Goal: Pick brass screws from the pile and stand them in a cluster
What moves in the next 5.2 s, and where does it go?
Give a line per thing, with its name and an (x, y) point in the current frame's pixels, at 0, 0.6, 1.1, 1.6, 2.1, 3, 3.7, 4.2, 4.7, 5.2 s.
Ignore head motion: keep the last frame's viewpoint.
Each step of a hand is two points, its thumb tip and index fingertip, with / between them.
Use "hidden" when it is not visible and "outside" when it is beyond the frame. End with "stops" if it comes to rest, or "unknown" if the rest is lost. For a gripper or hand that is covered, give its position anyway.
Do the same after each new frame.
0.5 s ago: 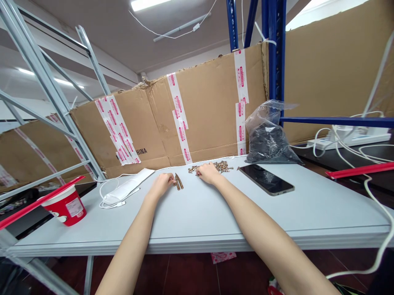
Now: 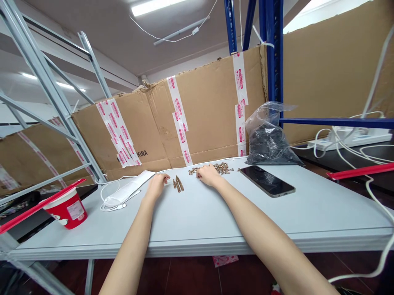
small brass screw: hidden hidden hidden hidden (197, 175) (186, 171) (180, 169) (182, 166) (178, 171) (181, 171)
left hand: (166, 179)/(170, 180) (164, 181)/(164, 181) (166, 183)/(166, 184) (164, 183)/(164, 184) (166, 182)/(164, 183) (180, 174)/(178, 171) (181, 172)/(180, 170) (178, 170)/(181, 169) (175, 169)/(180, 167) (179, 174)/(182, 173)
right hand: (202, 176)/(198, 178) (202, 177)/(198, 178) (202, 177)/(199, 179) (202, 177)/(198, 179) (201, 177)/(199, 179) (187, 172)/(186, 172) (181, 170)/(182, 170) (181, 168)/(183, 166) (175, 170)/(181, 166) (180, 173)/(184, 168)

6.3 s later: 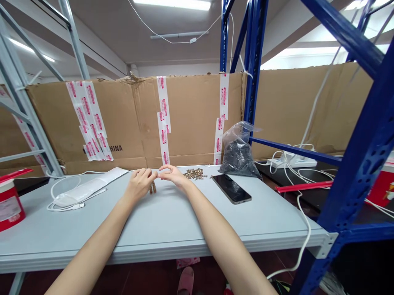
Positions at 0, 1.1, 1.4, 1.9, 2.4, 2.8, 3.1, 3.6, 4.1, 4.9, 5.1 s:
small brass screw: (158, 173) (159, 175) (159, 177) (154, 172) (159, 171) (163, 170) (165, 169) (164, 168) (163, 170) (163, 173) (162, 174)
left hand: (151, 177)/(154, 177) (152, 178)/(156, 178) (157, 179)/(155, 178) (150, 173)/(149, 173) (135, 184)/(136, 183) (139, 183)/(140, 183) (140, 182)/(143, 181) (143, 182)/(142, 183) (139, 183)/(139, 184) (139, 185)/(142, 182) (140, 185)/(143, 179)
right hand: (157, 176)/(159, 170) (158, 176)/(162, 170) (156, 177)/(162, 171) (157, 172)/(166, 165) (167, 168)/(172, 163) (167, 168)/(171, 164) (166, 169)/(169, 166) (165, 169)/(168, 166) (165, 171)/(166, 167) (164, 173)/(164, 170) (164, 174)/(164, 171)

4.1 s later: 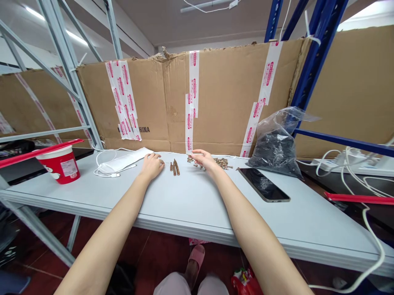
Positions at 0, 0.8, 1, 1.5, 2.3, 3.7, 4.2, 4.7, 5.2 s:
small brass screw: (189, 154) (189, 157) (188, 158) (187, 158) (181, 157) (175, 158) (170, 167) stops
left hand: (164, 164)/(164, 165) (164, 166)/(167, 164) (165, 166)/(168, 161) (166, 166)/(168, 165) (177, 159)/(181, 157) (175, 156)/(175, 158) (170, 167)/(169, 167) stops
right hand: (191, 155)/(192, 152) (190, 157)/(190, 155) (190, 158)/(190, 155) (189, 159)/(189, 156) (180, 162)/(181, 158) (196, 167)/(195, 166) (196, 167)/(195, 168) stops

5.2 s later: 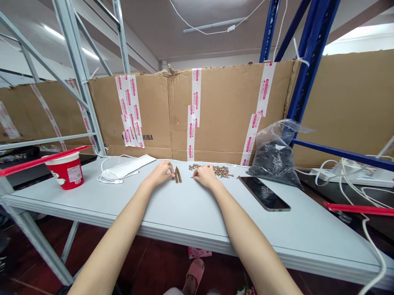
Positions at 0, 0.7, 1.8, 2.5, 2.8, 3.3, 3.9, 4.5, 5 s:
small brass screw: (191, 177) (181, 165) (184, 162) (184, 164) (185, 163) (185, 165) (186, 166) (192, 164) (187, 168)
left hand: (175, 175)/(174, 176) (183, 168)/(183, 165) (181, 166)/(182, 165) (182, 167)/(180, 167) (180, 168)/(182, 167) (183, 170)/(182, 167) (183, 170)/(181, 169) (166, 163)/(168, 162) (169, 169)/(169, 170)
right hand: (196, 176)/(195, 178) (181, 167)/(181, 166) (184, 164)/(184, 161) (184, 165)/(185, 162) (186, 164)/(187, 162) (186, 166)/(187, 163) (186, 167)/(188, 165) (192, 165)/(193, 163) (188, 168)/(188, 165)

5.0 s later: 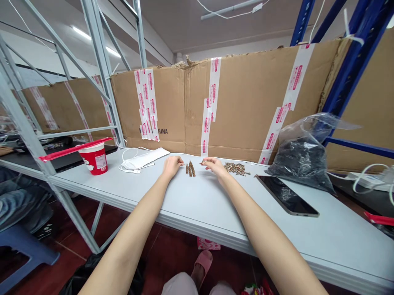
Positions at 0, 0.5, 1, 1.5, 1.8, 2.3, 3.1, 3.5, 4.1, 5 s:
small brass screw: (201, 163) (200, 164) (199, 165) (197, 161) (201, 159) (200, 159) (186, 168) (186, 169) hidden hidden
small brass screw: hidden hidden hidden hidden hidden hidden (211, 173) (209, 174) (204, 166) (201, 163)
left hand: (182, 164)/(182, 164) (182, 167)/(183, 168) (184, 166)/(184, 165) (196, 161)/(196, 157) (200, 164)/(199, 162) (197, 163)/(200, 163) (188, 168)/(186, 168) (188, 172)/(186, 171) (192, 166)/(190, 164) (199, 163)/(198, 165)
right hand: (202, 163)/(202, 160) (200, 164)/(201, 160) (200, 164)/(200, 161) (200, 163)/(199, 160) (203, 158)/(201, 159) (201, 159)/(199, 160) (215, 173)/(212, 172) (213, 173)/(212, 172) (206, 168)/(205, 168) (201, 162)/(201, 166)

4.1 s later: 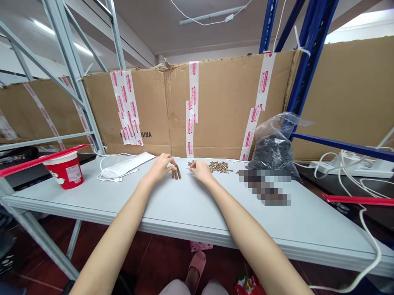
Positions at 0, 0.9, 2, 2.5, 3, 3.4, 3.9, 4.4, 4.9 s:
left hand: (177, 168)/(175, 166) (183, 164)/(183, 166) (179, 164)/(182, 165) (181, 164)/(184, 163) (179, 163)/(180, 165) (181, 165)/(182, 167) stops
right hand: (191, 169)/(190, 169) (185, 164)/(186, 167) (185, 163)/(185, 165) (184, 163)/(183, 164) (184, 163)/(183, 167) stops

